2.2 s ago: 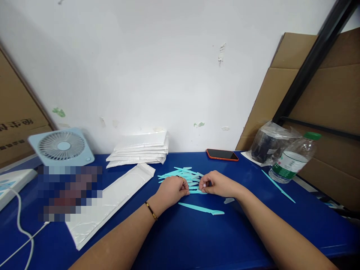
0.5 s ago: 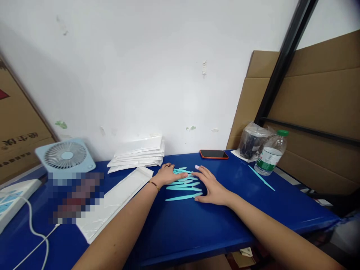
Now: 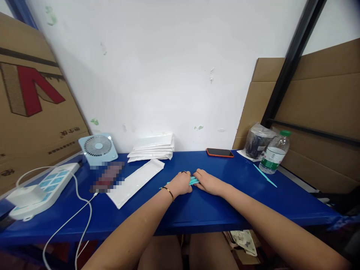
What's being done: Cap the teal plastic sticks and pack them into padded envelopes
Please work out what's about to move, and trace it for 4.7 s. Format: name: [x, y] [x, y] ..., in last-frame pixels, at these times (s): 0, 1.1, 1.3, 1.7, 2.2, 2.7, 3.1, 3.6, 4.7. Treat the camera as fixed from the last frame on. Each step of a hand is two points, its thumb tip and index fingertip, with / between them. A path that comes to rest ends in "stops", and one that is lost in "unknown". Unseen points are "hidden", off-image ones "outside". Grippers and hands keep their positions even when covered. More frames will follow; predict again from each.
white padded envelope: [137, 181] [137, 181] [137, 181] [137, 181] [137, 181] [137, 181] [137, 181] [137, 181] [172, 173]
bunch of teal plastic sticks: [193, 181] [190, 159] [182, 168] [182, 174] [190, 171] [193, 182] [197, 189] [196, 190] [202, 165]
teal plastic stick: hidden [201, 185] [203, 181] [212, 182] hidden hidden hidden hidden hidden
left hand: [190, 186]/[191, 180] [199, 157]/[197, 156] [190, 156]/[188, 160] [190, 165]/[188, 168] [198, 177]/[193, 171] [196, 198]/[190, 195] [189, 179]/[188, 181] [189, 183]/[188, 184] [162, 184]/[169, 166]
right hand: [196, 184]/[194, 180] [200, 171]/[197, 151] [209, 191]/[202, 188] [206, 177]/[207, 178] [200, 174]/[192, 156] [204, 175]/[203, 176] [197, 206]/[199, 203] [193, 203]/[195, 202] [215, 162]/[214, 162]

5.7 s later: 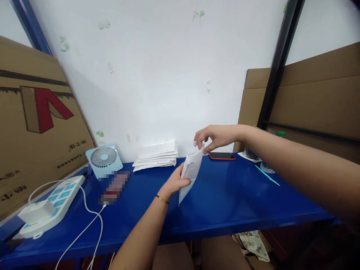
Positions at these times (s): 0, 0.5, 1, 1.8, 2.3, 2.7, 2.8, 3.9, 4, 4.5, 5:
white padded envelope: [190, 174] [197, 209] [192, 200] [198, 185] [195, 189] [199, 156] [193, 157] stops
white padded envelope: hidden hidden hidden hidden hidden hidden hidden [157, 166] [157, 164] [171, 151] [152, 155]
left hand: [192, 181]/[193, 163] [184, 228]/[199, 204] [201, 236]/[205, 224] [177, 192]/[171, 183] [178, 188]/[176, 180] [177, 163]/[177, 162] [178, 167]/[179, 167] [147, 157]/[151, 157] [152, 154]/[153, 153] [183, 147]/[175, 140] [162, 151]/[155, 146]
right hand: [206, 152]/[202, 150] [214, 218]/[213, 221] [211, 217]/[209, 214] [217, 171]/[216, 175] [214, 184]/[210, 179] [210, 155]/[210, 154] [204, 154]/[204, 153] [181, 175]/[175, 174] [188, 168]/[184, 163] [196, 168]/[193, 169] [211, 163]/[211, 170]

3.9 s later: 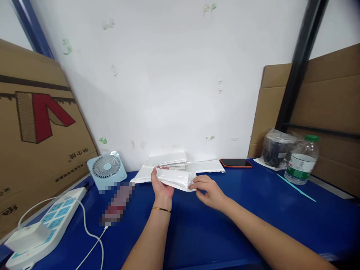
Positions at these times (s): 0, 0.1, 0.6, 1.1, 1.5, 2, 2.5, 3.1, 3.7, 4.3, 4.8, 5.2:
white padded envelope: [166, 178] [166, 176] [186, 162] [163, 167] [162, 177] [175, 209] [186, 229] stops
bunch of teal plastic sticks: hidden hidden [215, 191] [223, 190] [223, 203] [228, 202] stops
teal plastic stick: hidden hidden hidden hidden hidden hidden [211, 181] [201, 185] [202, 180] stops
teal plastic stick: hidden hidden hidden hidden hidden hidden hidden [213, 189] [211, 190] [202, 184] [205, 182] hidden
teal plastic stick: hidden hidden hidden hidden hidden hidden hidden hidden hidden [212, 195] [210, 188] [202, 183]
left hand: [155, 168]/[159, 167] [162, 165]/[161, 163] [200, 158]/[189, 149] [174, 163]/[165, 156] [150, 166]/[161, 160] [192, 226]/[186, 192] [207, 182]/[208, 183] [192, 185]/[195, 183] [202, 190]/[200, 191] [196, 185]/[196, 182] [200, 187]/[200, 190] [200, 186]/[198, 186]
right hand: [197, 190]/[189, 189] [203, 181]/[198, 175] [212, 180]/[207, 181] [229, 173]/[229, 182] [221, 180]/[225, 188] [223, 187]/[222, 188] [216, 182]/[213, 178] [225, 184]/[224, 184] [218, 186]/[219, 186] [228, 184]/[229, 184] [222, 186]/[224, 186] [228, 190]/[227, 187]

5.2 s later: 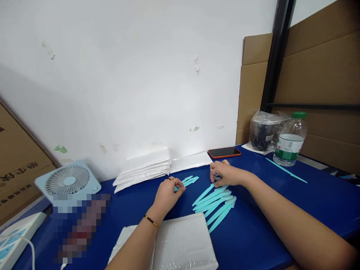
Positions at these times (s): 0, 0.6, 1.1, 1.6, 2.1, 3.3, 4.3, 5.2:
teal plastic stick: [204, 194] [193, 188] [189, 187] hidden hidden hidden hidden hidden
teal plastic stick: hidden hidden [206, 199] [198, 191] [197, 191] hidden hidden hidden
left hand: [184, 188]/[183, 187] [183, 190]/[183, 192] [182, 189]/[183, 183] [192, 192]/[192, 193] [190, 191]/[190, 186] [188, 194]/[189, 184] [197, 198]/[194, 196] [196, 198]/[193, 200]
right hand: [216, 186]/[216, 183] [208, 183]/[211, 181] [216, 193]/[218, 191] [204, 189]/[208, 188] [223, 194]/[222, 190] [225, 198]/[224, 197] [219, 198]/[219, 196] [228, 199]/[226, 199]

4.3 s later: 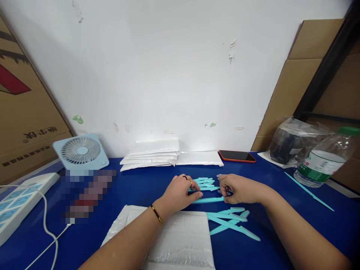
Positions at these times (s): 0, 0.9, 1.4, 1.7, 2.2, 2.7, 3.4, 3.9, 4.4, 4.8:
teal plastic stick: hidden [215, 211] [215, 211] [212, 208] [203, 180] hidden hidden hidden hidden hidden
left hand: [202, 195]/[199, 193] [201, 195]/[197, 196] [195, 189]/[194, 184] [194, 188]/[196, 185] [194, 179]/[195, 182] [189, 177]/[188, 180] [204, 198]/[198, 197] [195, 185]/[193, 187] [201, 201]/[196, 200] [203, 199]/[202, 182]
right hand: [226, 200]/[226, 199] [236, 204]/[233, 204] [228, 185]/[228, 184] [234, 216]/[231, 210] [214, 178]/[215, 179] [218, 178]/[217, 177] [237, 227]/[233, 217] [222, 190]/[222, 185] [228, 208]/[228, 204] [229, 175]/[227, 176]

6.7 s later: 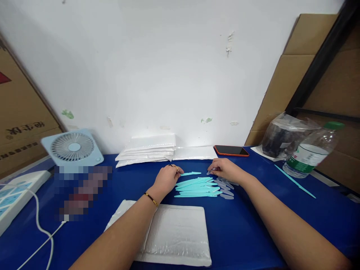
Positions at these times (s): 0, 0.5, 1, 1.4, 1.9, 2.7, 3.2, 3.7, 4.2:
teal plastic stick: hidden hidden hidden hidden hidden hidden [195, 181] [191, 166] [191, 165]
translucent plastic cap: [210, 173] [208, 169] [201, 173] hidden hidden hidden hidden hidden hidden
translucent plastic cap: hidden hidden hidden [218, 166] [214, 163] [201, 172] hidden hidden hidden
translucent plastic cap: hidden hidden hidden hidden hidden hidden [219, 178] [212, 158] [207, 160]
left hand: [179, 174]/[183, 174] [178, 173]/[183, 174] [181, 173]/[186, 173] [188, 180]/[186, 179] [186, 178]/[185, 180] [185, 173]/[185, 175] [186, 182]/[184, 185] [181, 168]/[181, 171] [181, 168]/[181, 171]
right hand: [212, 171]/[209, 173] [211, 168]/[209, 170] [202, 172]/[201, 174] [218, 165]/[217, 164] [216, 165]/[213, 165] [203, 173]/[200, 172] [222, 180]/[222, 177] [215, 159]/[213, 158] [210, 158]/[210, 161]

